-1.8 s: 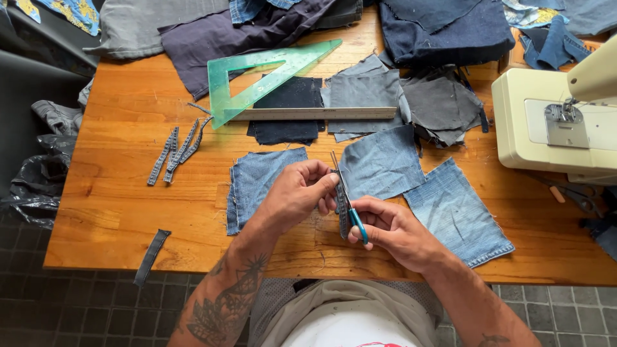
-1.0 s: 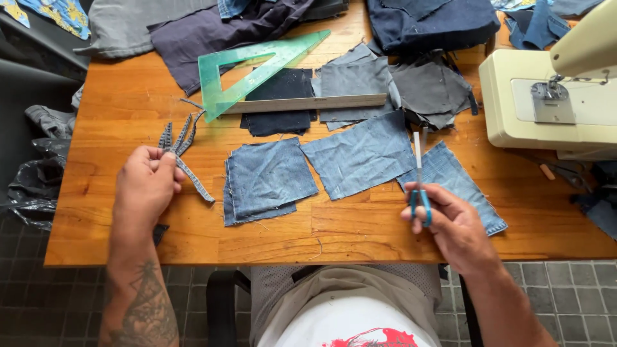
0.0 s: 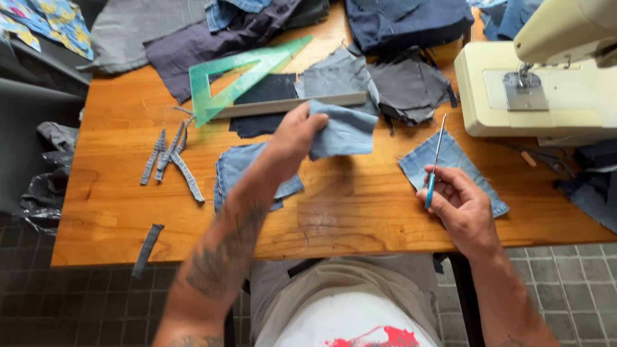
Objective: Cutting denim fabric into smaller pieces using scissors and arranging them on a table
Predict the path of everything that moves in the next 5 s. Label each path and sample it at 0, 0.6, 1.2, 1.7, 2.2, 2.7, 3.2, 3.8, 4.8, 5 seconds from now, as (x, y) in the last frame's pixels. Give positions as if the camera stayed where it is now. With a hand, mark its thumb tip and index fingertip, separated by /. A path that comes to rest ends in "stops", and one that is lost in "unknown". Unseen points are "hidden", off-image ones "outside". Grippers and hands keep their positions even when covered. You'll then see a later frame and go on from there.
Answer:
teal-handled scissors: (434, 172) (372, 218) (357, 217) (355, 212) (355, 209) (356, 204) (357, 203) (362, 197) stops
light blue denim rectangle: (341, 129) (328, 133) (313, 135) (321, 148) (318, 150) (320, 152) (320, 149) (326, 147) stops
left hand: (325, 116)/(325, 119) (319, 141)/(326, 118) (331, 144)/(324, 128) (334, 155)/(316, 201) (335, 156)/(314, 201) (341, 161)/(318, 201) (341, 159)/(320, 199) (346, 159)/(324, 196) (345, 156)/(337, 202) (344, 155)/(336, 201)
right hand: (423, 195)/(427, 170) (371, 244)/(362, 211) (359, 245)/(346, 211) (354, 238)/(343, 205) (352, 238)/(343, 207) (356, 232)/(348, 202) (356, 231)/(347, 202) (360, 221)/(350, 193) stops

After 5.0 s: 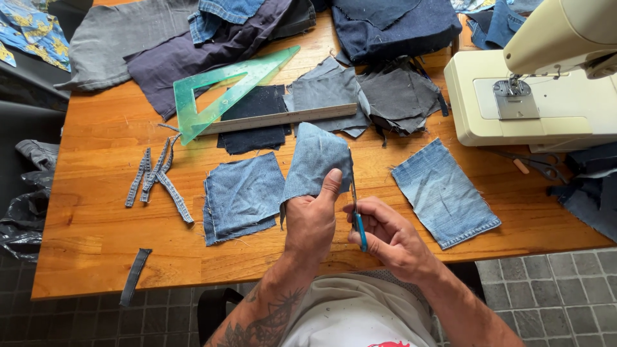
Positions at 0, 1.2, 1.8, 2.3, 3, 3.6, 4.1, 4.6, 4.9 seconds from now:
teal-handled scissors: (356, 210) (364, 204) (367, 204) (369, 196) (503, 185) (458, 193) (370, 197) (369, 170) (378, 93)
light blue denim rectangle: (316, 162) (324, 166) (328, 170) (266, 159) (202, 182) stops
faded blue denim rectangle: (444, 194) (444, 194) (444, 194) (444, 194) (436, 185) (384, 210) (331, 202) (329, 190) (348, 124)
left hand: (335, 170)/(328, 218) (349, 174)/(336, 217) (340, 174)/(335, 201) (274, 167)/(273, 157) (419, 260)/(438, 223) (363, 190)/(354, 194) (336, 172)/(334, 161) (330, 174)/(329, 165) (331, 117)/(333, 115)
right hand: (353, 236)/(344, 209) (358, 233)/(352, 204) (362, 231)/(355, 204) (365, 226)/(361, 198) (479, 211)/(489, 182) (442, 222)/(447, 189) (376, 234)/(364, 206) (380, 186)/(353, 170) (376, 140)/(367, 102)

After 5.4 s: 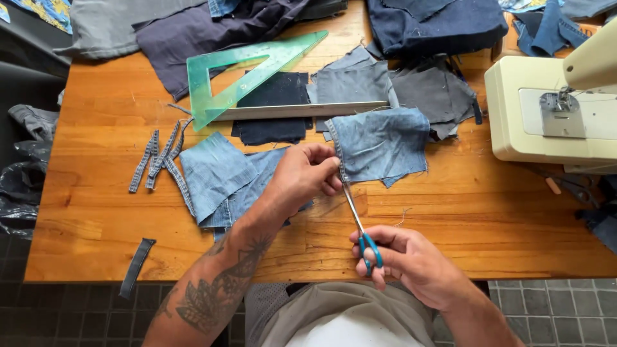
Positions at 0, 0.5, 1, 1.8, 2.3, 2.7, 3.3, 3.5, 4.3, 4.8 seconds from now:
teal-handled scissors: (361, 229) (357, 205) (361, 209) (354, 205) (355, 202) (355, 204) (356, 212) (355, 208) (355, 205) (349, 197)
faded blue denim rectangle: (380, 146) (382, 144) (380, 143) (379, 147) (381, 150) (378, 156) (380, 160) stops
narrow denim hem strip: hidden hidden hidden hidden hidden hidden (345, 163) (346, 168) (343, 174) (341, 183)
left hand: (337, 163)/(341, 166) (346, 167)/(335, 154) (348, 168)/(332, 155) (340, 176)/(320, 158) (344, 186)/(321, 163) (346, 196)/(330, 173) (341, 162)/(338, 173) (342, 168)/(337, 177) (344, 172)/(337, 175) (338, 161)/(332, 169)
right hand: (366, 255)/(350, 241) (362, 226)/(346, 213) (369, 236)/(350, 225) (356, 231)/(343, 215) (359, 229)/(346, 213) (358, 234)/(347, 216) (354, 238)/(344, 216) (354, 233)/(343, 212) (355, 230)/(350, 208) (350, 225)/(342, 204)

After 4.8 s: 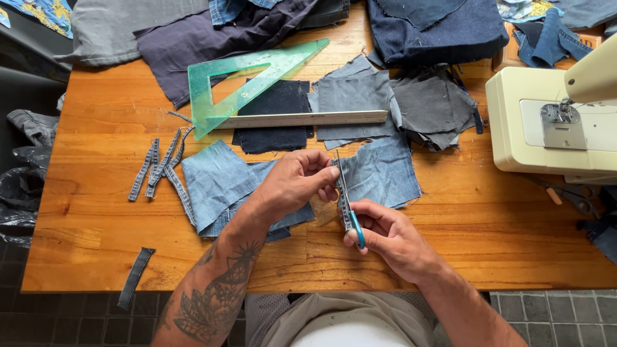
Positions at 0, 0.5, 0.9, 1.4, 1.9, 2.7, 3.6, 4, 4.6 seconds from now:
teal-handled scissors: (350, 208) (349, 205) (355, 202) (448, 237) (342, 262) (128, 149) (122, 170) stops
light blue denim rectangle: (218, 183) (218, 183) (218, 183) (218, 183) (218, 183) (218, 183) (232, 172) (362, 216) (363, 273)
faded blue denim rectangle: (380, 173) (381, 174) (390, 186) (390, 186) (390, 186) (390, 186) (401, 196) (471, 203) (443, 187)
narrow denim hem strip: (343, 198) (342, 201) (335, 203) (159, 201) (146, 217) stops
left hand: (339, 171)/(333, 179) (342, 178)/(339, 183) (337, 189)/(334, 192) (142, 182)/(142, 181) (328, 279)/(334, 227) (128, 159)/(113, 167) (216, 183)/(221, 174) (343, 197)/(354, 190) (348, 249)/(379, 212)
right hand: (351, 236)/(343, 214) (348, 229)/(339, 206) (353, 227)/(346, 203) (447, 264)/(438, 215) (366, 277)/(363, 256) (411, 204)/(412, 183) (415, 184)/(427, 180) (453, 202)/(456, 185) (390, 261)/(370, 208)

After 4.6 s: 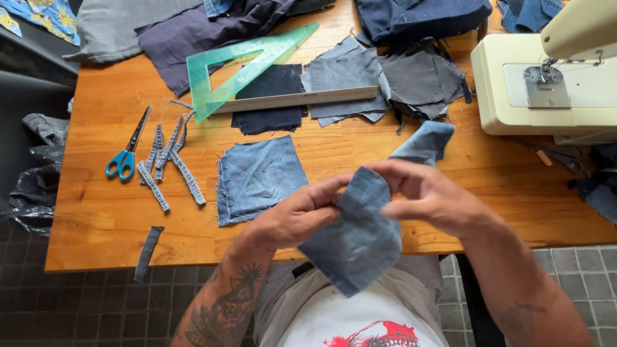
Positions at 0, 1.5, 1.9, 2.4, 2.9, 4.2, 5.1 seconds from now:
light blue denim rectangle: (355, 231) (365, 222) (365, 222) (338, 208) (318, 197) hidden hidden
faded blue denim rectangle: (424, 145) (415, 153) (397, 193) (352, 221) (362, 198) (358, 135) hidden
creased blue denim square: (261, 175) (261, 175) (261, 175) (261, 175) (261, 171) (253, 151) (349, 154)
left hand: (341, 214)/(368, 176) (398, 173)/(378, 115) (394, 210)/(385, 145) (321, 202)/(319, 201) (285, 169)/(276, 163) (254, 147)/(252, 152) (319, 145)/(316, 130)
right hand: (378, 217)/(359, 173) (419, 135)/(420, 131) (410, 168)/(405, 160) (390, 206)/(384, 182) (384, 198)/(380, 179) (299, 194)/(267, 107) (367, 157)/(378, 122)

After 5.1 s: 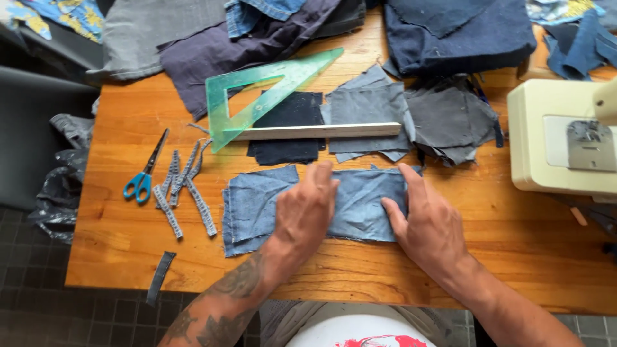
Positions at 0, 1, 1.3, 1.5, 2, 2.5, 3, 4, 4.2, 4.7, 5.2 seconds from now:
creased blue denim square: (366, 203) (380, 198) (380, 198) hidden hidden hidden hidden hidden hidden hidden hidden
blue denim square: (255, 207) (276, 216) (331, 216) (360, 205) (352, 205) (352, 205) hidden hidden hidden hidden hidden
frayed blue denim square: hidden (220, 235) (220, 235) (220, 235) (220, 235) (236, 230) (332, 208) (340, 200) (340, 200) hidden hidden
small blue denim piece: hidden hidden (210, 202) (210, 202) (210, 202) (210, 202) (210, 202) (207, 223) (217, 241) (332, 226) (379, 211)
left hand: (335, 182)/(333, 167) (265, 205)/(260, 201) (309, 175)/(309, 163) (345, 176)/(339, 163) (255, 186)/(240, 174) (243, 217)/(234, 214) (296, 184)/(296, 153) (251, 206)/(245, 210) (273, 207)/(273, 207) (335, 214)/(328, 203) (350, 219)/(350, 198)
right hand: (385, 199)/(400, 164) (302, 250)/(307, 165) (343, 223)/(344, 215) (382, 197)/(389, 182) (383, 202)/(391, 169) (357, 205)/(357, 178) (359, 196)/(376, 153) (319, 226)/(315, 216) (311, 231)/(305, 215) (363, 207)/(362, 201) (379, 211)/(386, 192)

